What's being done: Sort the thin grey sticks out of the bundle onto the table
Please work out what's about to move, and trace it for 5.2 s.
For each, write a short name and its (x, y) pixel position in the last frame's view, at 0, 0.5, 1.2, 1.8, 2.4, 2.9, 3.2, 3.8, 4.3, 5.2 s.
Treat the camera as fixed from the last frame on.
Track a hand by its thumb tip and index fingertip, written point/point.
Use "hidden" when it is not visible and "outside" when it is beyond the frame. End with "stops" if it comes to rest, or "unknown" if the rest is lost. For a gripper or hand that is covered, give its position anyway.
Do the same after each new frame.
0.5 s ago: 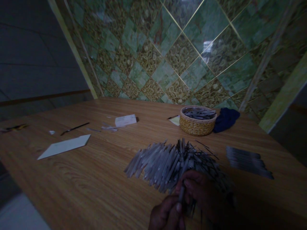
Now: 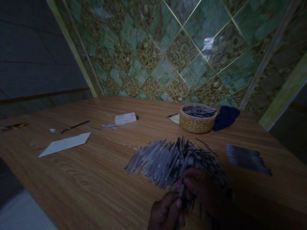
thin grey stick: (182, 190) (187, 196) (189, 199) (189, 202) (188, 200) (187, 198) (187, 198) (186, 197) (184, 195) (184, 187)
right hand: (182, 181)/(181, 186) (191, 190)/(187, 189) (192, 191)/(192, 196) (192, 193)/(192, 198) (190, 191)/(195, 197) (191, 193)/(190, 191) (188, 186)/(199, 194) (190, 189)/(189, 189) (186, 184)/(194, 192) (187, 176)/(195, 185)

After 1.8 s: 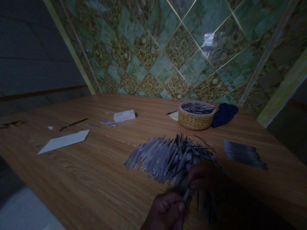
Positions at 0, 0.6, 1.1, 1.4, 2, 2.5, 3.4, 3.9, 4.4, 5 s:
thin grey stick: (186, 195) (185, 193) (185, 192) (185, 191) (183, 190) (181, 189) (182, 181) (238, 148) hidden hidden
left hand: (183, 203)/(185, 217) (184, 203)/(185, 212) (183, 203)/(185, 210) (183, 203)/(185, 208) (182, 202)/(183, 208) (178, 200)/(181, 200) unknown
right hand: (189, 187)/(189, 191) (187, 185)/(192, 191) (188, 187)/(188, 185) (185, 180)/(196, 188) (188, 183)/(186, 183) (184, 179)/(192, 186) (184, 171)/(192, 179) (254, 142)/(261, 155) (261, 152)/(268, 165) (203, 187)/(201, 192)

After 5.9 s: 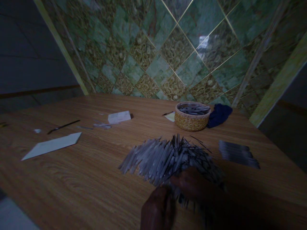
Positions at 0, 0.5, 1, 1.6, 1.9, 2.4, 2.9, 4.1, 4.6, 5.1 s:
thin grey stick: (169, 182) (172, 182) (172, 176) (165, 179) (164, 182) (175, 190) (164, 175) (170, 181) (172, 181) (174, 181)
left hand: (167, 197)/(172, 198) (170, 193)/(173, 193) (164, 185)/(165, 189) (159, 188)/(156, 181) (160, 190)/(157, 184) (177, 198)/(177, 201) (166, 187)/(162, 184) (171, 190)/(169, 194) (171, 193)/(170, 197) (172, 194)/(171, 198)
right hand: (181, 185)/(176, 186) (178, 179)/(176, 177) (184, 165)/(182, 165) (181, 171)/(179, 170) (179, 175)/(177, 175) (175, 182)/(173, 184) (186, 169)/(183, 169) (185, 169)/(182, 169) (186, 165)/(183, 167) (182, 170)/(180, 170)

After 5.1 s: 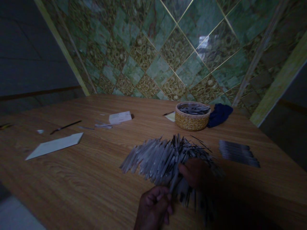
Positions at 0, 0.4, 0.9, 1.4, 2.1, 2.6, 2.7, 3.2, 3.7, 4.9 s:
thin grey stick: (174, 180) (175, 181) (164, 176) (164, 184) (175, 183) (176, 183) (176, 184) (176, 185) (176, 185) (182, 187)
left hand: (172, 193)/(171, 196) (173, 193)/(173, 192) (166, 188)/(164, 185) (166, 187)/(163, 184) (175, 196)/(174, 193) (175, 198)/(175, 196) stops
right hand: (182, 169)/(180, 169) (184, 177)/(179, 174) (181, 185)/(180, 184) (185, 194)/(186, 196) (180, 166)/(177, 167) (179, 167)/(175, 172) (179, 167)/(176, 171) (178, 170)/(174, 174) (183, 174)/(178, 171) (191, 182)/(189, 179)

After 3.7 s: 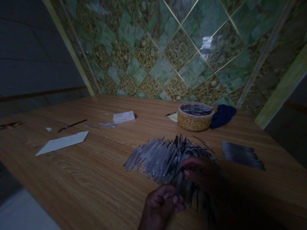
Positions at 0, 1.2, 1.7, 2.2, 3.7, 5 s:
thin grey stick: (179, 184) (185, 187) (183, 187) (182, 187) (181, 182) (188, 175)
right hand: (185, 173)/(181, 170) (194, 182)/(192, 179) (190, 179)/(189, 179) (187, 177)/(193, 183) (185, 172)/(197, 179) (188, 163)/(192, 165)

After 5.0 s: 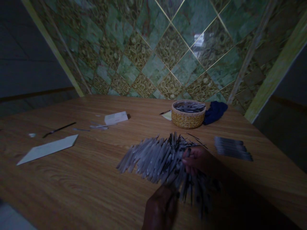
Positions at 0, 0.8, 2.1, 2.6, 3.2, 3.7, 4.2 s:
thin grey stick: (181, 172) (186, 170) (194, 166) (193, 165) (193, 165) (197, 160) (189, 166)
left hand: (173, 196)/(178, 197) (180, 201)/(184, 205) (202, 202)/(207, 198) (202, 210)/(212, 197) (204, 212)/(212, 205) (191, 193)/(187, 196) (181, 188)/(177, 191)
right hand: (181, 161)/(185, 163) (185, 160)/(189, 161) (189, 158)/(194, 160) (189, 159)/(193, 160) (189, 158)/(192, 160) (195, 149)/(198, 151) (191, 154)/(194, 156)

